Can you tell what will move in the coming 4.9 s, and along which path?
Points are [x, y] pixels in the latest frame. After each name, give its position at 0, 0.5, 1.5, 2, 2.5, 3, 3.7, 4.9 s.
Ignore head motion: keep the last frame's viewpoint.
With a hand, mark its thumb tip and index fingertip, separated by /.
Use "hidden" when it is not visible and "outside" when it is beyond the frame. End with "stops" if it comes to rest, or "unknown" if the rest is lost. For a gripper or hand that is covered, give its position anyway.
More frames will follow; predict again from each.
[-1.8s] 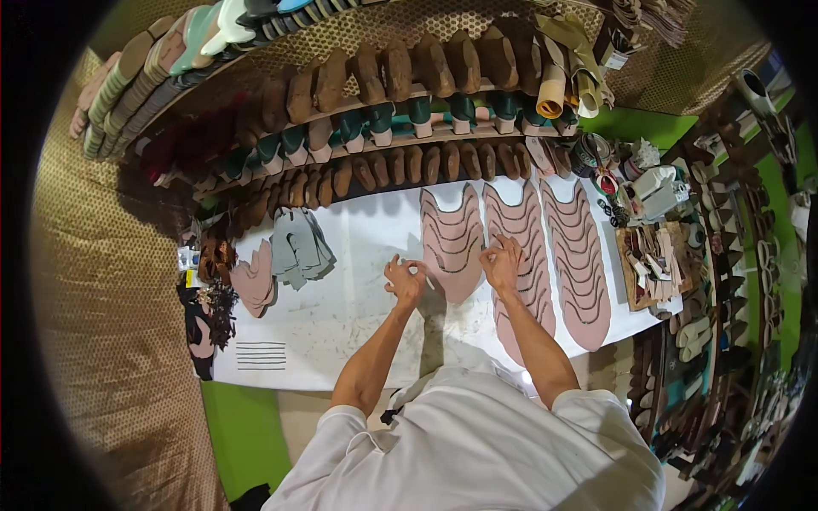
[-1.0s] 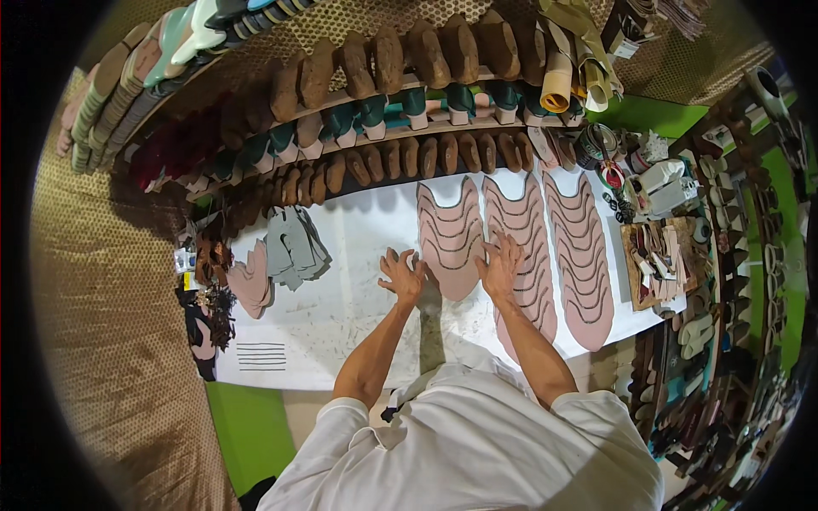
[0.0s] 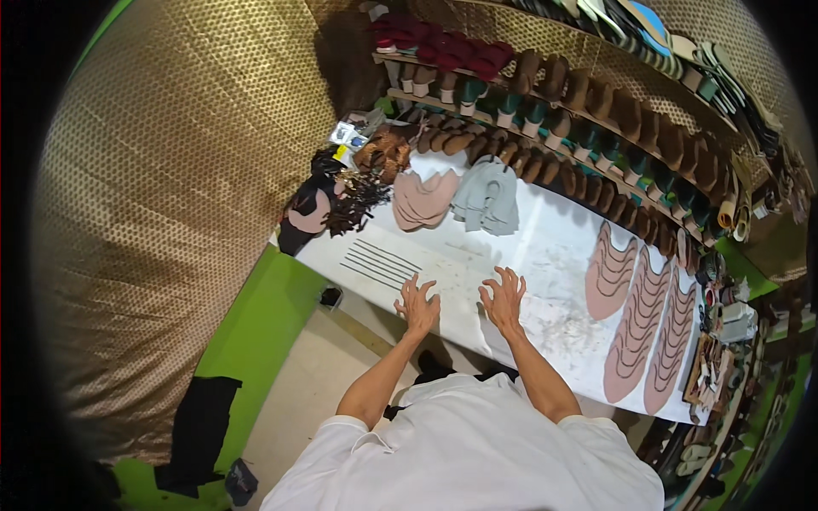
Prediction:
pink U-shaped shoe upper: [424, 202] [424, 202] [421, 185] [442, 159] [437, 272] [432, 264] stops
thin black trim strip: [389, 253] [389, 253] [389, 253] [389, 253] [389, 253] [389, 253] [437, 277] [459, 291]
left hand: [436, 299]/[434, 283] [393, 289]/[393, 275] [427, 231]/[425, 220] [414, 236]/[414, 219] [391, 264]/[395, 246] [399, 265]/[405, 256] [423, 283]/[425, 281] [424, 275]/[438, 266]
right hand: [481, 289]/[485, 285] [442, 251]/[444, 246] [435, 165]/[437, 163] [462, 194]/[461, 187] [453, 314]/[454, 309] [428, 279]/[431, 277] [456, 296]/[463, 297] [442, 287]/[446, 284]

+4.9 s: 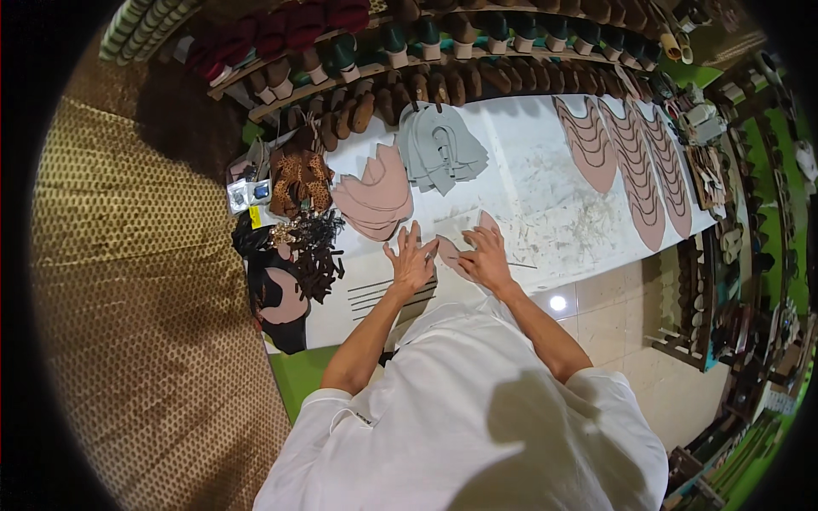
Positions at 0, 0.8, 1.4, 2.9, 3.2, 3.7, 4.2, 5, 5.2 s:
thin black trim strip: [492, 261] [475, 247] [475, 246] [482, 248] [482, 248] [481, 248] [480, 247] [471, 250] [470, 251]
right hand: [461, 262]/[461, 257] [445, 242]/[447, 238] [444, 241]/[446, 238] [464, 248]/[466, 248] [461, 250]/[465, 249] stops

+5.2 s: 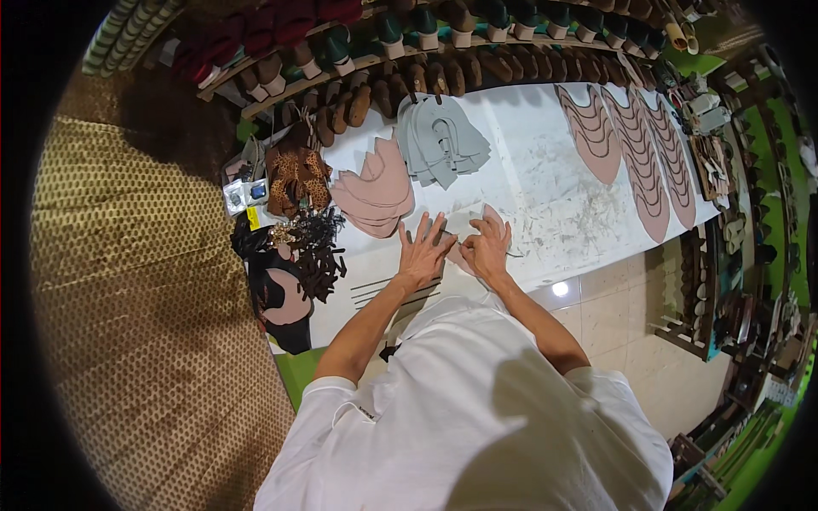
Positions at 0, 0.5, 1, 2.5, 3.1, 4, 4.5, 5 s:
pink U-shaped shoe upper: [463, 263] [465, 264] [472, 262] [472, 263] [475, 264] [481, 263] stops
left hand: [441, 255]/[455, 238] [442, 260]/[457, 245] [457, 259]/[460, 243] [455, 263]/[465, 249] [461, 265]/[471, 248] [461, 267]/[468, 251] [461, 270]/[467, 249] [465, 269]/[472, 246]
right hand: [463, 249]/[465, 247] [462, 250]/[466, 246] [476, 253]/[477, 247] [476, 252]/[476, 249] [475, 250]/[476, 246] [488, 247]/[490, 244] stops

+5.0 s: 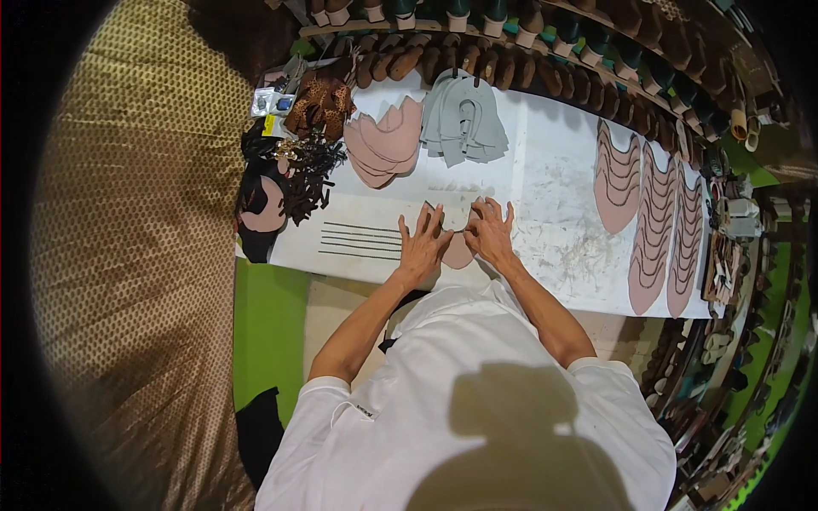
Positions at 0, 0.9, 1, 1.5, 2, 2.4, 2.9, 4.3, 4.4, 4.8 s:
left hand: [437, 250]/[453, 232] [451, 252]/[459, 231] [452, 253]/[460, 232] [452, 251]/[460, 231] [452, 254]/[461, 235] [457, 248]/[465, 229] stops
right hand: [469, 234]/[472, 234] [471, 236]/[479, 232] [474, 237]/[480, 234] [477, 231]/[479, 229] [475, 228]/[478, 226] [476, 227]/[477, 225] [475, 224]/[475, 222] stops

